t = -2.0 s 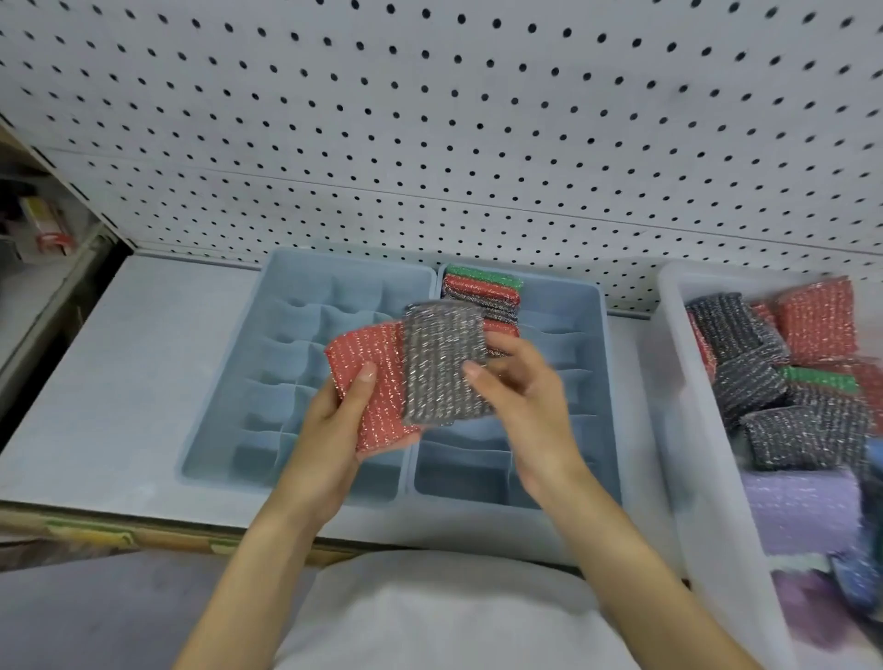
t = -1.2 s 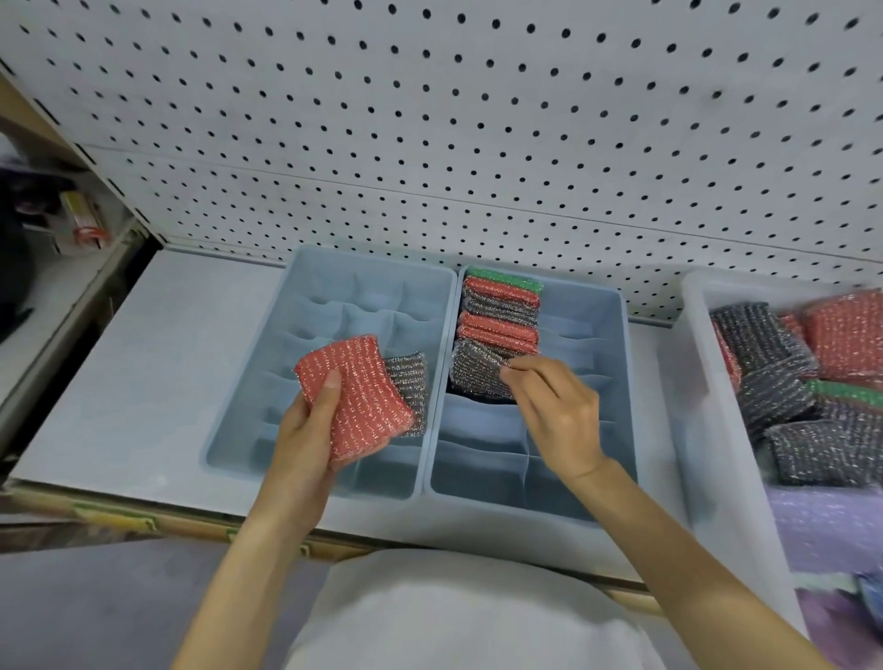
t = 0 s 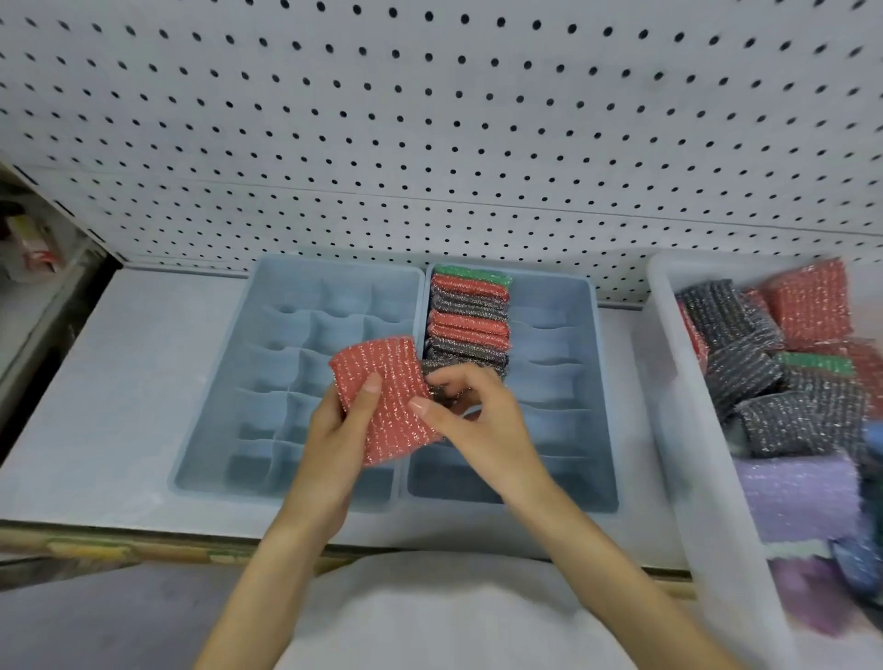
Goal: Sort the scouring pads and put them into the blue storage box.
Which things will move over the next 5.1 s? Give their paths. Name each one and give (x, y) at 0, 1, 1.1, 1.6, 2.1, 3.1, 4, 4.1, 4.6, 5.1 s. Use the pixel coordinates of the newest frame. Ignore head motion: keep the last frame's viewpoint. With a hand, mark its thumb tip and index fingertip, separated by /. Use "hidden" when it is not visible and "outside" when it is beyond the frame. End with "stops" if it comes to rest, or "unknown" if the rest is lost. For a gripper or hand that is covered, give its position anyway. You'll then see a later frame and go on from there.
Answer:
red scouring pad: (385, 397) (451, 404) (452, 404) (456, 392) stops
gray scouring pad: hidden (300, 453) (295, 452) (430, 458) (453, 407) (452, 414) (457, 420) stops
purple scouring pad: (799, 497) (799, 497) (799, 497) (799, 497) (799, 497) (799, 497) (799, 497) (799, 497) (798, 507) (807, 441)
left hand: (377, 376)/(388, 362) (255, 444)/(277, 443) (251, 444)/(271, 444) (368, 457)/(375, 455) (373, 460)/(403, 438) (387, 486)/(414, 446) (382, 468)/(401, 447) (409, 449)/(423, 429) (785, 510)/(748, 446) (801, 506)/(748, 444)
right hand: (410, 401)/(423, 381) (471, 404)/(467, 389) (470, 406)/(468, 384) (448, 457)/(456, 436) (472, 421)/(480, 400) (482, 430)/(469, 408) (501, 425)/(483, 401) (545, 444)/(525, 423) (863, 548)/(848, 488) (844, 466)/(852, 450)

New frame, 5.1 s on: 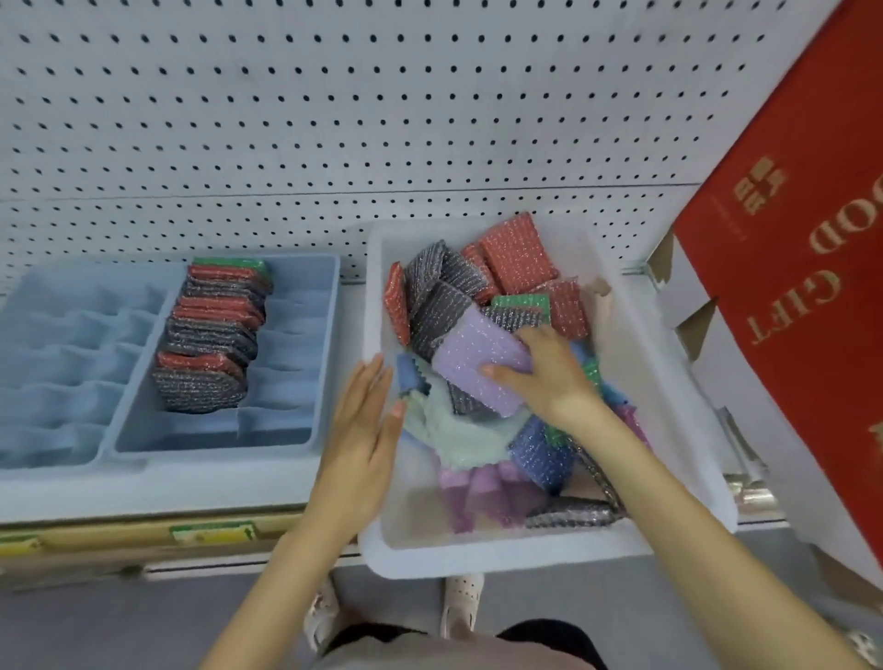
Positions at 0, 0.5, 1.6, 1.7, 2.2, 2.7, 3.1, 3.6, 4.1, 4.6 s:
purple scouring pad: (483, 359) (446, 404) (553, 292) (571, 277) (422, 353) (156, 363) (98, 383) (79, 401) (95, 408) (49, 420)
gray scouring pad: hidden hidden (495, 313) (501, 306) (371, 382) (3, 448) outside outside outside outside
gray scouring pad: (513, 321) (513, 321) hidden hidden (403, 426) (68, 520) outside outside outside outside
green scouring pad: (521, 303) (521, 303) hidden hidden (363, 298) (33, 412) outside outside (15, 364) (49, 370)
red scouring pad: hidden (528, 312) hidden hidden (342, 343) outside outside outside outside outside
left hand: (398, 397)/(391, 360) (399, 398)/(397, 367) (414, 386)/(396, 339) (429, 338)/(401, 290) (382, 344)/(377, 330) outside/(12, 440) outside outside outside outside
right hand: (476, 368)/(502, 357) (431, 416)/(453, 401) (532, 285)/(569, 257) (546, 271)/(556, 240) (422, 328)/(424, 299) (236, 341)/(234, 330) (190, 378)/(182, 363) (198, 390)/(172, 373) (213, 403)/(190, 384) (182, 389)/(169, 370)

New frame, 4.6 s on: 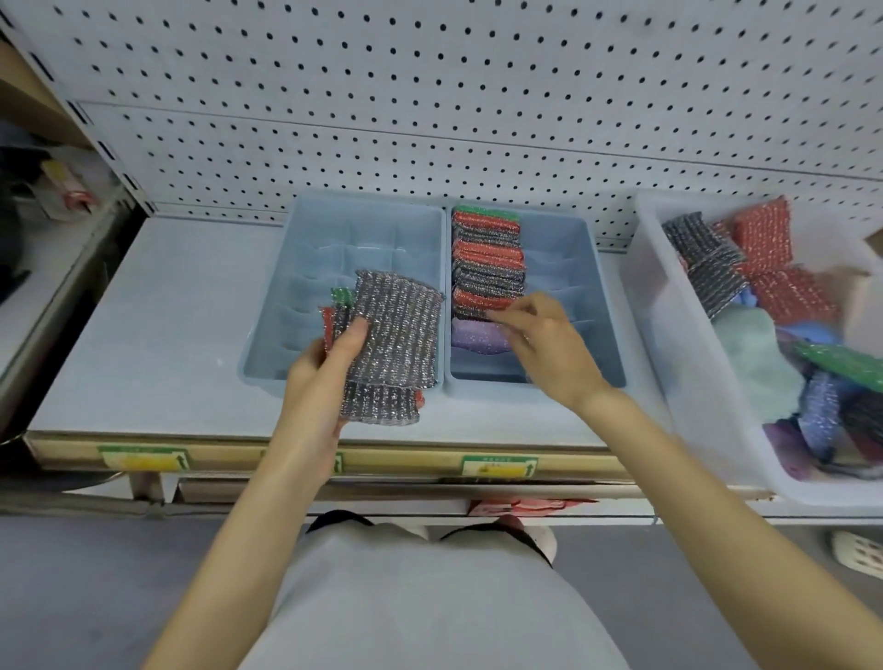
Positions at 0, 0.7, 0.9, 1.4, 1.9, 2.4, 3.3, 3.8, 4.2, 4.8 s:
gray scouring pad: (395, 330) (517, 323) (482, 359) (483, 346) stops
gray scouring pad: (378, 399) (356, 378) (353, 390) (408, 407) (438, 405) (483, 355) (477, 360) stops
green scouring pad: (342, 297) (361, 311) (357, 320) (406, 332) (423, 328) (394, 347) (497, 352) (495, 334) (493, 354) (490, 363)
red scouring pad: (330, 326) (353, 322) (351, 331) (404, 347) (389, 364) (376, 402) (420, 410) (375, 396) (374, 388) (370, 390)
left hand: (361, 321)/(369, 321) (336, 339)/(345, 334) (332, 349)/(341, 344) (395, 370)/(399, 358) (412, 367)/(416, 349) (351, 369)/(367, 361) (394, 374)/(408, 370) (348, 366)/(360, 362) (345, 357)/(357, 353) (340, 360)/(354, 359)
right hand: (508, 326)/(489, 308) (539, 325)/(534, 294) (502, 360)/(497, 345) (444, 390)/(446, 373) (440, 407)/(461, 401) (508, 358)/(506, 344) (530, 344)/(529, 335) (528, 336)/(525, 311) (525, 355)/(517, 334) (551, 386)/(524, 356)

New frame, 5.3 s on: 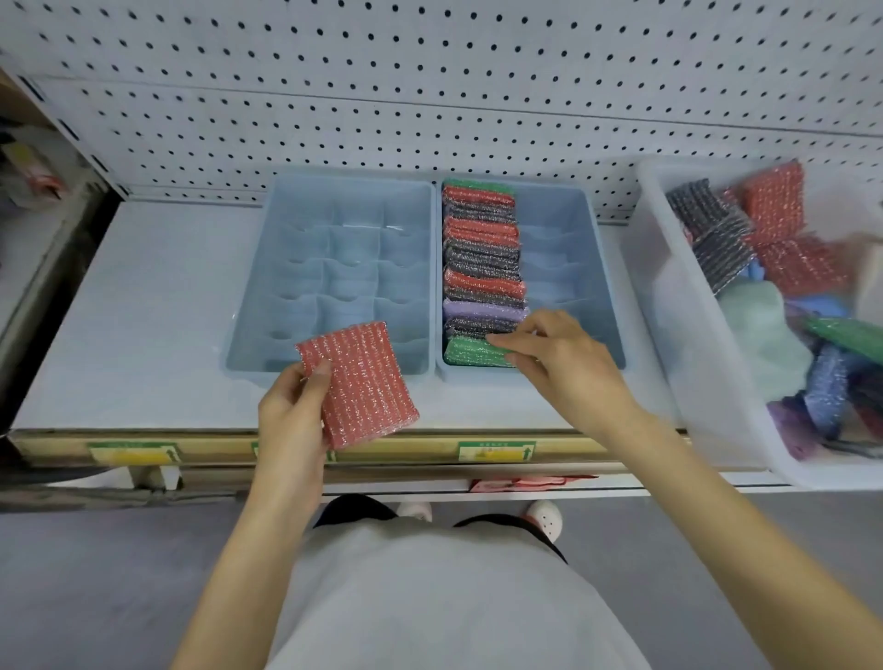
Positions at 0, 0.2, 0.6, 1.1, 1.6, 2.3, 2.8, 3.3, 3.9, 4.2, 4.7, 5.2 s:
green scouring pad: (477, 352) (467, 357) (498, 356) stops
red scouring pad: (357, 383) (369, 379) (401, 363) (574, 208) (525, 214) (538, 216) (528, 208) stops
gray scouring pad: (724, 253) (724, 253) (724, 253) (724, 253) (724, 253) (724, 253) (724, 253) (731, 281) outside (882, 317) (632, 262) (554, 199)
gray scouring pad: (697, 207) (697, 207) (697, 207) (697, 207) (697, 207) (697, 207) (690, 215) (686, 234) outside (779, 215) (443, 229) (420, 263)
gray scouring pad: hidden hidden hidden hidden hidden hidden hidden hidden (853, 184) (703, 214) (425, 269) hidden
red scouring pad: hidden hidden hidden hidden hidden hidden hidden (732, 212) outside (848, 171) (475, 152) (457, 209)
left hand: (321, 357)/(337, 352) (338, 353)/(353, 349) (375, 337)/(386, 331) (544, 256)/(510, 221) (527, 280)/(496, 264) (551, 261)/(524, 248) (734, 233)/(683, 214) (737, 248)/(685, 217) outside/(824, 133) (826, 210)/(758, 214) (471, 218)/(426, 229) (428, 249)/(410, 252)
right hand: (513, 355)/(491, 336) (509, 370)/(475, 354) (514, 335)/(494, 314) (615, 195)/(611, 171) (581, 189)/(564, 180) (610, 186)/(596, 172) (692, 204)/(729, 191) (707, 230)/(735, 207) outside/(873, 154) outside/(829, 176) (631, 269)/(630, 257) (580, 196)/(576, 184)

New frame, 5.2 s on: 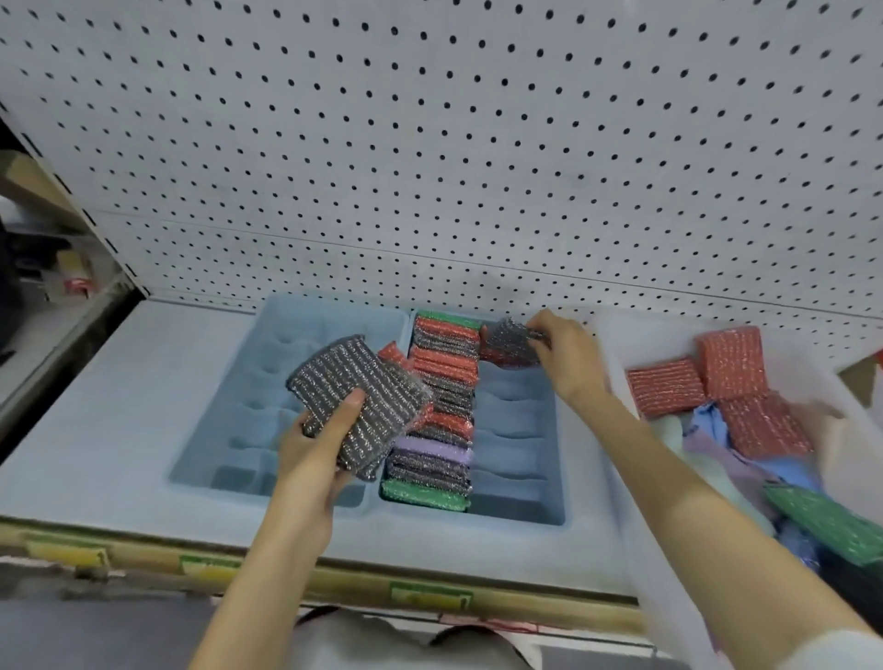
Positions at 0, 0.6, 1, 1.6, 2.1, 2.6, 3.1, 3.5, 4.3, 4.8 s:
gray scouring pad: (509, 343) (505, 343) (516, 316) stops
gray scouring pad: (359, 403) (431, 363) (461, 361) (509, 341) (505, 349) stops
red scouring pad: (396, 359) (465, 328) (494, 329) (421, 338) (416, 341) (410, 346) stops
left hand: (360, 396)/(351, 392) (439, 353)/(432, 355) (454, 352)/(441, 345) (426, 330)/(406, 352) (421, 341)/(419, 353) (416, 349)/(422, 355) stops
right hand: (535, 340)/(532, 329) (526, 341)/(520, 319) (474, 361)/(476, 348) (535, 346)/(533, 333) (554, 363)/(538, 346) (510, 351)/(514, 328) (503, 345)/(514, 332) (502, 343)/(513, 332) (523, 348)/(516, 348) (528, 355)/(511, 339)

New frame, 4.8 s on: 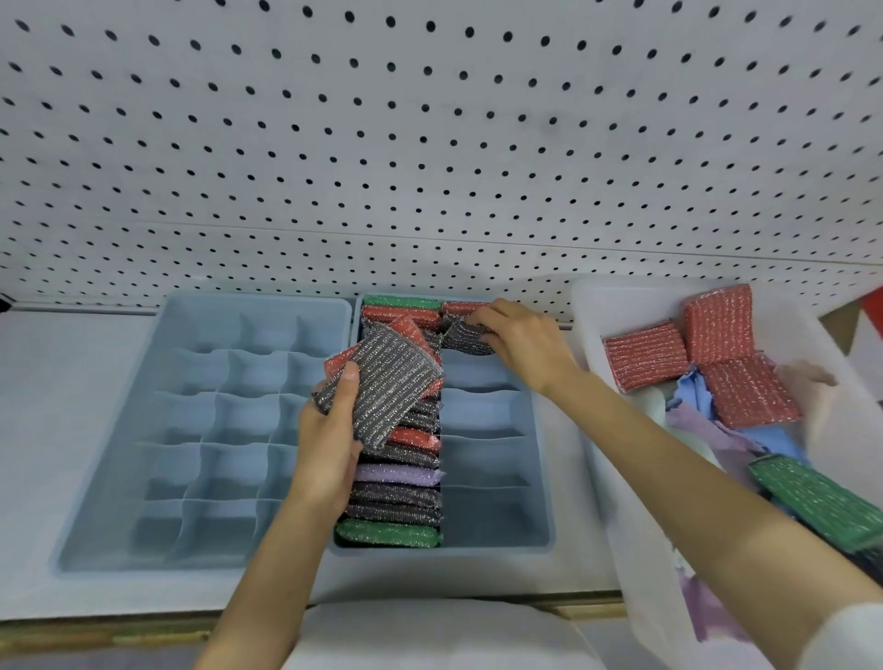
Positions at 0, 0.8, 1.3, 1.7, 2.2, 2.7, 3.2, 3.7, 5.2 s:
gray scouring pad: (468, 336) (467, 336) (466, 340) (475, 341) (497, 347) (497, 347) hidden hidden hidden
gray scouring pad: (379, 384) (379, 384) (379, 384) (383, 383) (424, 409) (506, 344) (477, 344) (474, 352) (467, 372)
red scouring pad: (348, 358) (345, 360) (344, 360) (347, 358) (413, 353) (356, 383) (358, 394) (377, 398) (386, 433)
red scouring pad: (410, 330) (409, 332) (408, 330) (413, 333) hidden hidden hidden (366, 446) (500, 342)
left hand: (354, 361)/(366, 365) (355, 363)/(363, 370) (356, 366)/(368, 369) (356, 363)/(366, 368) (384, 364)/(403, 365) (309, 360)/(336, 362) (313, 374)/(335, 373) (332, 378)/(352, 374) (327, 436)/(334, 444)
right hand: (496, 340)/(476, 323) (500, 337)/(475, 327) (503, 353)/(472, 336) (503, 327)/(481, 304) (428, 405)/(438, 374) (518, 338)/(517, 312) (488, 343)/(494, 337) (508, 352)/(492, 332) (525, 344)/(521, 327)

